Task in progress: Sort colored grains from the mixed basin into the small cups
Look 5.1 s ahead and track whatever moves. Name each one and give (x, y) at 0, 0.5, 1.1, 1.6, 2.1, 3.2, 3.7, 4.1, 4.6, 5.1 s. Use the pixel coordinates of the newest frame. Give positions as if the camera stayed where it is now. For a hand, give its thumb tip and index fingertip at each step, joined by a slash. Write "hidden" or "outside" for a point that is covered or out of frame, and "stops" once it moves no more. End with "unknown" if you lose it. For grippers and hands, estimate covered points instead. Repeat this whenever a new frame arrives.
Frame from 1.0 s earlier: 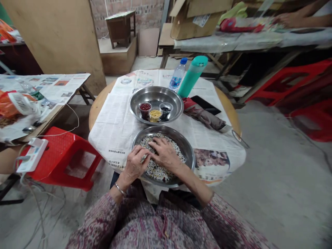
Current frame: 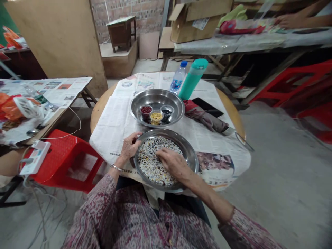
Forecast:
right hand: (159, 158)/(155, 157) (147, 167)/(142, 164) (162, 168)/(160, 160) (147, 156)/(147, 148) (160, 152)/(157, 149) (152, 168)/(149, 167) (143, 151)/(144, 145) (166, 166)/(164, 168) (157, 158)/(154, 156) (162, 176)/(156, 178)

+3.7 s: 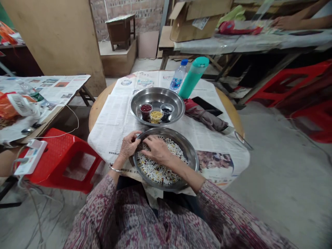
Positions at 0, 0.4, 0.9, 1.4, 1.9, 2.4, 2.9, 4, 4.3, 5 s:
right hand: (143, 150)/(144, 144) (166, 164)/(163, 166) (157, 157)/(153, 155) (161, 175)/(156, 177) (156, 153)/(154, 148) (167, 172)/(162, 174) (149, 166)/(145, 163) (153, 152)/(155, 145) (151, 161)/(147, 164) (161, 160)/(157, 161)

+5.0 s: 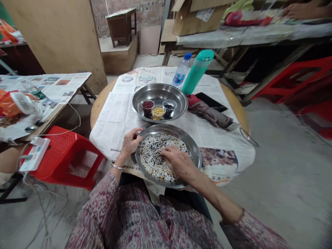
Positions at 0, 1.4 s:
right hand: (163, 157)/(159, 158) (173, 158)/(171, 157)

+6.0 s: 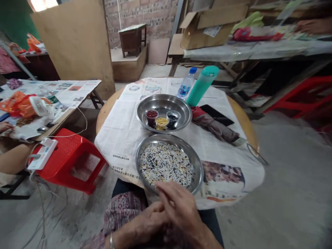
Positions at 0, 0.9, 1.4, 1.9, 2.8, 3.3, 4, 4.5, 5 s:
mixed colored grains: (166, 165) (170, 166) (170, 164) (175, 165) (173, 165) stops
left hand: (178, 217)/(178, 215) (163, 153)/(170, 154) (179, 167)/(183, 166) (163, 176)/(159, 168) (160, 182)/(159, 186) (173, 180)/(183, 169) (176, 185)/(182, 190) (153, 158)/(157, 159) (176, 171)/(186, 172)
right hand: (163, 191)/(155, 186) (186, 170)/(181, 168) (191, 172)/(185, 169) (191, 174)/(186, 173) stops

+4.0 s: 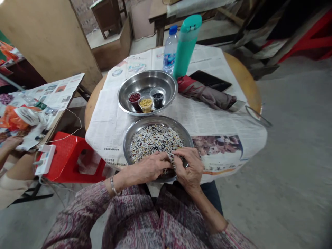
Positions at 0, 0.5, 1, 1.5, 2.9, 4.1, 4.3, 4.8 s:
left hand: (164, 168)/(171, 172) (141, 145)/(146, 145) (165, 154)/(175, 153) (153, 152)/(154, 145) (164, 159)/(167, 160) (155, 149)/(160, 148) (161, 155)/(168, 144) (143, 145)/(145, 140)

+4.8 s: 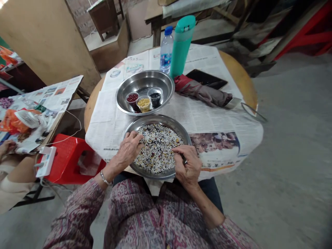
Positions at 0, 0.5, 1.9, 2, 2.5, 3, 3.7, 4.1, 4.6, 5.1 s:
left hand: (142, 144)/(143, 140) (164, 149)/(169, 149) (165, 147)/(171, 147) (167, 141)/(174, 139) (167, 146)/(174, 146) (161, 167)/(172, 163) (148, 142)/(146, 137) (163, 149)/(168, 150) (154, 144)/(156, 142) (166, 150)/(171, 148)
right hand: (177, 152)/(171, 152) (176, 153)/(171, 152) (180, 153)/(173, 149) stops

